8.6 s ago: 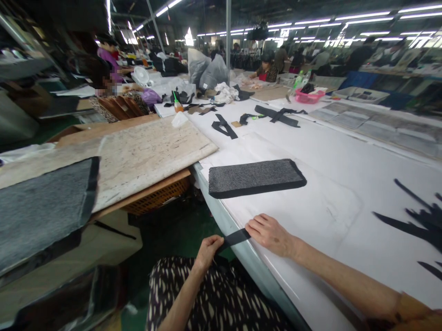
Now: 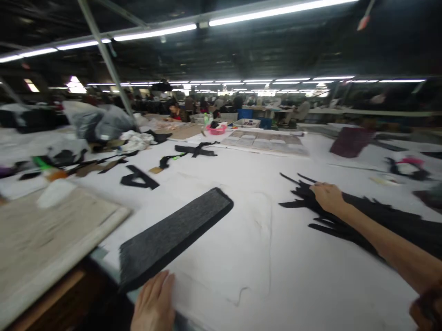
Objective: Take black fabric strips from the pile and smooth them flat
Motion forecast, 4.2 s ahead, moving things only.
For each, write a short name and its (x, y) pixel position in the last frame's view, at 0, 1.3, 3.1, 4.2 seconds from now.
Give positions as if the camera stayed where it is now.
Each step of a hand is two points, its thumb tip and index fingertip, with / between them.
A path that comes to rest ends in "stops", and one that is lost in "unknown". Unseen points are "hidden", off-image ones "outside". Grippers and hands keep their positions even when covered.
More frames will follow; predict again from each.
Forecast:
black fabric strip: hidden hidden (267, 182) (223, 249)
left hand: (160, 301)/(175, 282) (148, 312)/(163, 288) (173, 263)/(181, 258) (170, 313)/(180, 290)
right hand: (317, 193)/(312, 196) (171, 264)/(167, 269) (258, 190)/(259, 195) (203, 268)/(204, 271)

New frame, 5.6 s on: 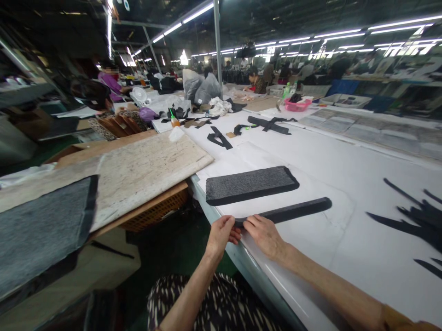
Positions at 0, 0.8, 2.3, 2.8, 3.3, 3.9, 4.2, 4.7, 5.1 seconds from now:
black fabric strip: (282, 214) (279, 217) hidden hidden (348, 178) (290, 203) (271, 206) (268, 208) (269, 215)
left hand: (237, 215)/(237, 221) (238, 228)/(240, 230) (224, 185)/(223, 187) (210, 192)/(208, 190) (202, 203)/(199, 200) (223, 226)/(221, 230) (235, 219)/(238, 226) (232, 223)/(232, 216) (230, 224)/(233, 218)

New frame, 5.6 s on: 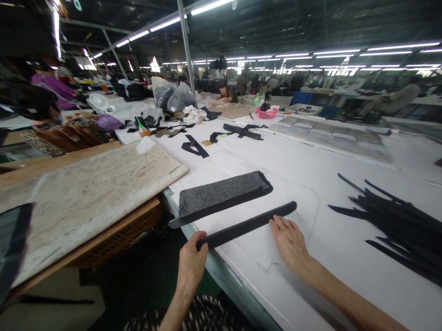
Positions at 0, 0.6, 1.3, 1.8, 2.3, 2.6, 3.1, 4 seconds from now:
black fabric strip: (249, 225) (259, 223) (258, 225) (258, 226) (257, 226) (258, 227) stops
left hand: (204, 244)/(207, 236) (211, 245)/(216, 233) (206, 242)/(216, 236) (203, 238)/(213, 232) (207, 237)/(213, 237) (206, 239)/(210, 243) (206, 245)/(211, 246) (193, 254)/(209, 236)
right hand: (282, 229)/(270, 221) (290, 222)/(281, 221) (225, 234)/(223, 239) (227, 234)/(226, 238) (229, 236)/(226, 238) (225, 236)/(225, 238) (226, 239)/(224, 240) (229, 239)/(224, 238)

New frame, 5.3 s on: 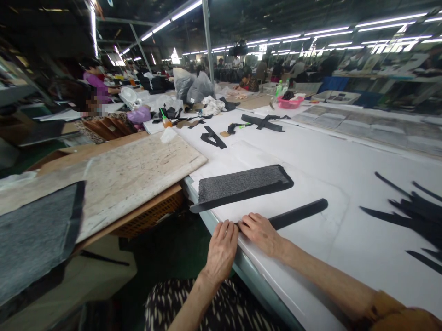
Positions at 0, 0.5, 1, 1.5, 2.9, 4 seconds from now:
right hand: (244, 228)/(242, 228) (244, 227)/(242, 227) (245, 227)/(245, 230) (245, 226)/(244, 229) (245, 227)/(244, 229) (260, 225)/(255, 228)

